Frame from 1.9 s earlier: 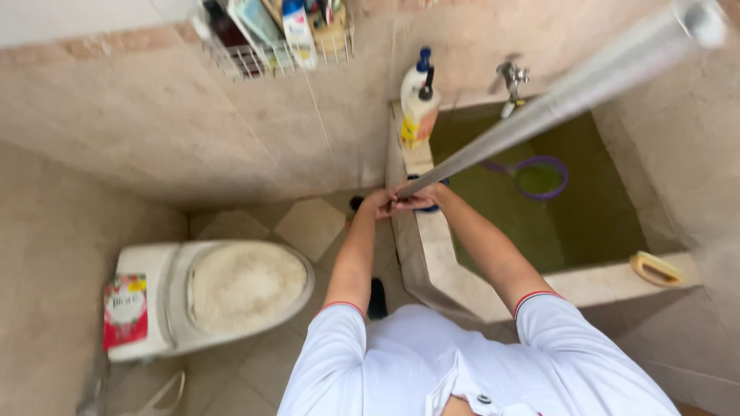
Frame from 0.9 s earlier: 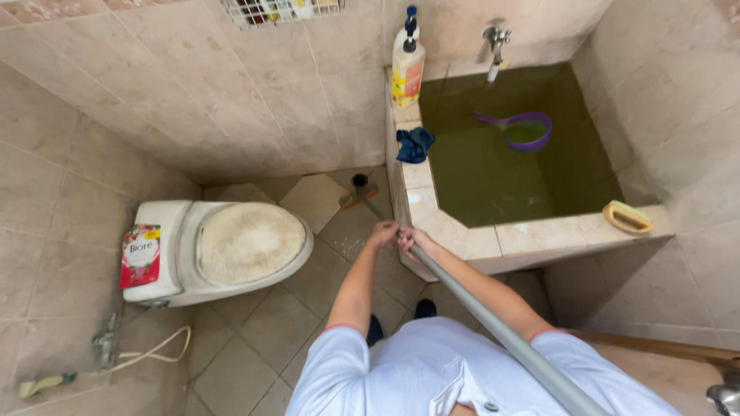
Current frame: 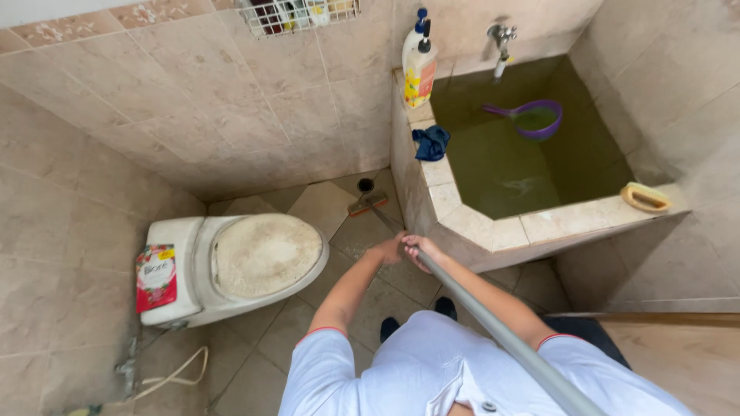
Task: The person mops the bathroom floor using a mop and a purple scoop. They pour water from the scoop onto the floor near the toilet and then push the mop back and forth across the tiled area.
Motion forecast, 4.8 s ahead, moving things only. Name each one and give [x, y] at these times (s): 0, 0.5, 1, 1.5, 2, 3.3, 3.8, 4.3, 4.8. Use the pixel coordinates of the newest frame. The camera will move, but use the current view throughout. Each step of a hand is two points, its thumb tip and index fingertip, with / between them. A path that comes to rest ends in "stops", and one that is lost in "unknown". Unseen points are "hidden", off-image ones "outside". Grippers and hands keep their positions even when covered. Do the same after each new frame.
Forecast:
long grey-handled floor brush: [445, 278] [446, 285] [457, 281] [438, 263] [441, 258] [428, 269] [385, 264] [391, 269] [405, 270]
left hand: [403, 260]/[410, 233] [411, 263]/[414, 245] [416, 257]/[419, 238] [405, 255]/[405, 237] [405, 255]/[401, 239] [385, 275]/[381, 254] [350, 264]/[347, 244] [349, 256]/[353, 246] [367, 251]/[369, 245]
right hand: [407, 242]/[403, 238] [417, 264]/[406, 251] [422, 258]/[416, 247] [403, 252]/[404, 257] [404, 255]/[405, 259] [386, 272]/[387, 280] [344, 262]/[343, 266] [346, 256]/[343, 259] [361, 250]/[360, 255]

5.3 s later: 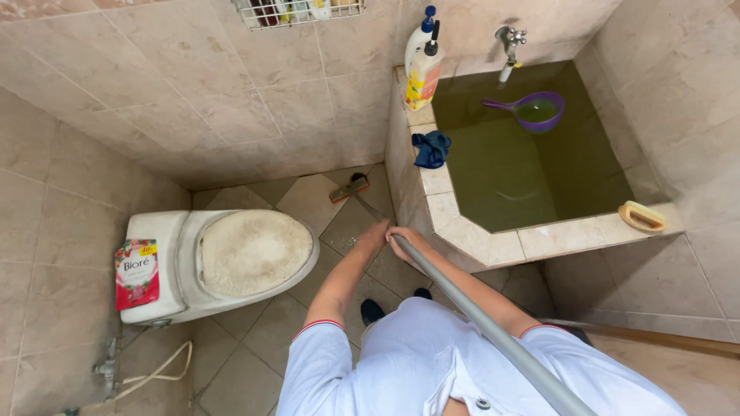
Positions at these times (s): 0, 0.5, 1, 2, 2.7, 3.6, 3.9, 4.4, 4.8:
long grey-handled floor brush: [423, 262] [440, 262] [435, 260] [418, 251] [450, 255] [480, 294] [485, 307] [492, 321] [492, 331]
left hand: [392, 236]/[391, 226] [407, 236]/[407, 230] [398, 230]/[403, 223] [378, 231]/[379, 228] [400, 251]/[400, 243] [428, 286]/[428, 280] [433, 298]/[433, 292] [439, 325]/[437, 315] [443, 337]/[448, 340]
right hand: [390, 233]/[386, 238] [409, 233]/[404, 237] [401, 231]/[397, 235] [379, 233]/[379, 239] [410, 254]/[410, 257] [440, 300]/[439, 304] [445, 315]/[445, 319] [457, 347]/[457, 349] [466, 365]/[466, 366]

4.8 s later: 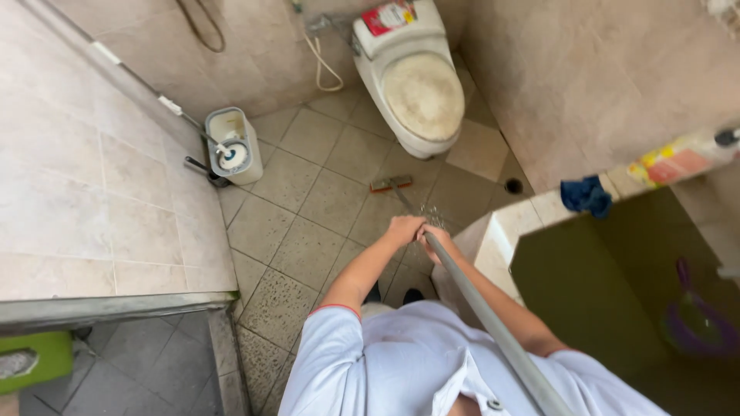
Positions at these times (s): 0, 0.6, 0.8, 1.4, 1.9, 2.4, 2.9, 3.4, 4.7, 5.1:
long grey-handled floor brush: [446, 260] [415, 248] [401, 241] [383, 219] [386, 164] [396, 132] [384, 115] [346, 110] [333, 71] [338, 58]
left hand: [423, 228]/[421, 234] [380, 220]/[388, 211] [366, 217]/[375, 206] [355, 193]/[362, 183] [353, 146]/[359, 136] [360, 120]/[368, 112] [351, 105]/[356, 97] [319, 85]/[323, 105] [300, 72]/[302, 72] [304, 65]/[305, 66]
right hand: [417, 234]/[416, 236] [375, 227]/[375, 228] [363, 219]/[359, 222] [346, 196]/[343, 196] [347, 140]/[344, 138] [360, 112]/[357, 113] [348, 94]/[346, 97] [311, 92]/[309, 93] [295, 66]/[293, 68] [298, 54]/[297, 56]

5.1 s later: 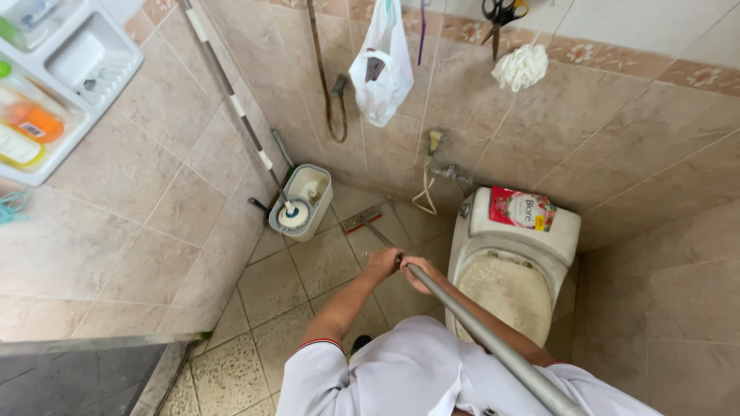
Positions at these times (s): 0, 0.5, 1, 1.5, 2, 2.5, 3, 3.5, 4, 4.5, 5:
long grey-handled floor brush: [437, 290] [435, 293] [420, 304] [398, 320] [394, 333] [413, 351] [422, 360] [414, 352] [411, 340] [408, 332] [397, 319]
left hand: [403, 262]/[405, 260] [406, 265]/[410, 256] [401, 268]/[405, 267] [386, 279]/[395, 265] [396, 266]/[384, 289] [420, 290]/[408, 302] [425, 303]/[414, 310] [417, 304]/[414, 305] [410, 296]/[410, 293] [401, 286]/[396, 289] [387, 277]/[388, 277]
right hand: [400, 267]/[398, 266] [404, 264]/[400, 267] [393, 272]/[389, 275] [377, 280]/[375, 282] [378, 293]/[376, 293] [401, 309]/[397, 307] [412, 315]/[408, 313] [404, 310]/[401, 310] [396, 298]/[395, 296] [387, 289]/[385, 289] [372, 284]/[371, 280]

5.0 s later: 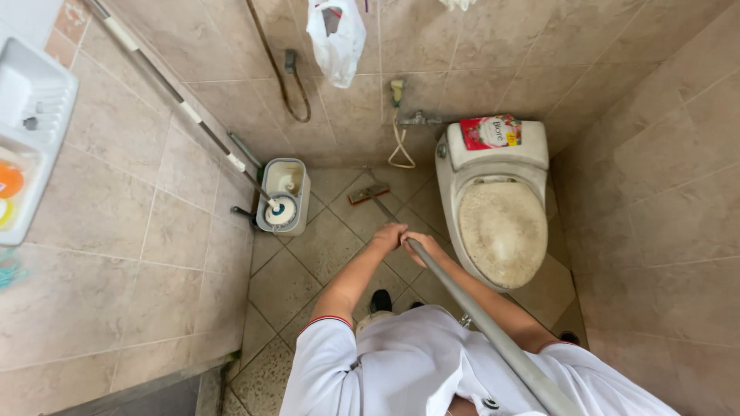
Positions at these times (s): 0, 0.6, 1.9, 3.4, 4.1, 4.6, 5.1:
long grey-handled floor brush: [435, 267] [418, 258] [449, 244] [441, 266] [457, 272] [466, 276] [470, 271]
left hand: [409, 234]/[409, 234] [391, 217]/[390, 233] [411, 221]/[411, 207] [431, 225]/[426, 226] [448, 236]/[450, 224] [447, 240]/[449, 235] [446, 238]/[454, 230]
right hand: [402, 243]/[399, 241] [383, 237]/[380, 232] [412, 220]/[412, 222] [420, 228]/[420, 229] [442, 235]/[441, 236] [453, 239]/[450, 235] [456, 251]/[450, 244]

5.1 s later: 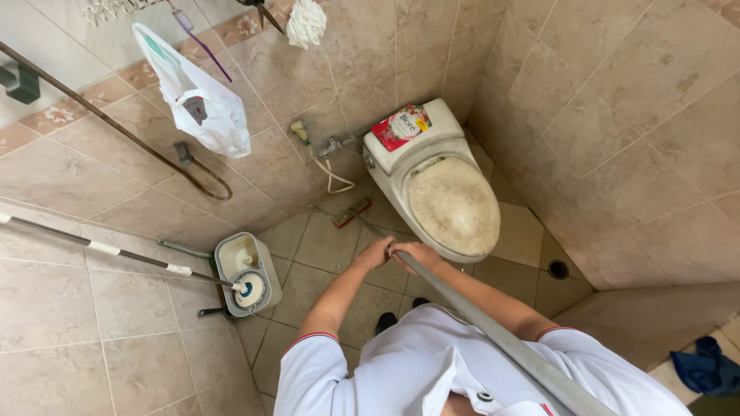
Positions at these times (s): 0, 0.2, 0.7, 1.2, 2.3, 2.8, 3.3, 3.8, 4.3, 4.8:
long grey-handled floor brush: [427, 274] [418, 272] [413, 268] [404, 273] [376, 276] [380, 272] [391, 282] [404, 280] [412, 276] [415, 274]
left hand: [394, 253]/[398, 242] [387, 242]/[388, 236] [379, 252]/[378, 237] [370, 263]/[372, 257] [341, 267]/[339, 259] [348, 260]/[349, 254] [357, 266]/[359, 258] [373, 260]/[374, 253] [383, 256]/[386, 248] [387, 248]/[390, 243]
right hand: [403, 265]/[397, 261] [375, 254]/[374, 251] [371, 254]/[374, 258] [365, 268]/[364, 271] [330, 278]/[333, 280] [338, 272]/[336, 274] [354, 270]/[350, 269] [366, 261]/[364, 261] [372, 254]/[377, 257] [379, 250]/[378, 255]

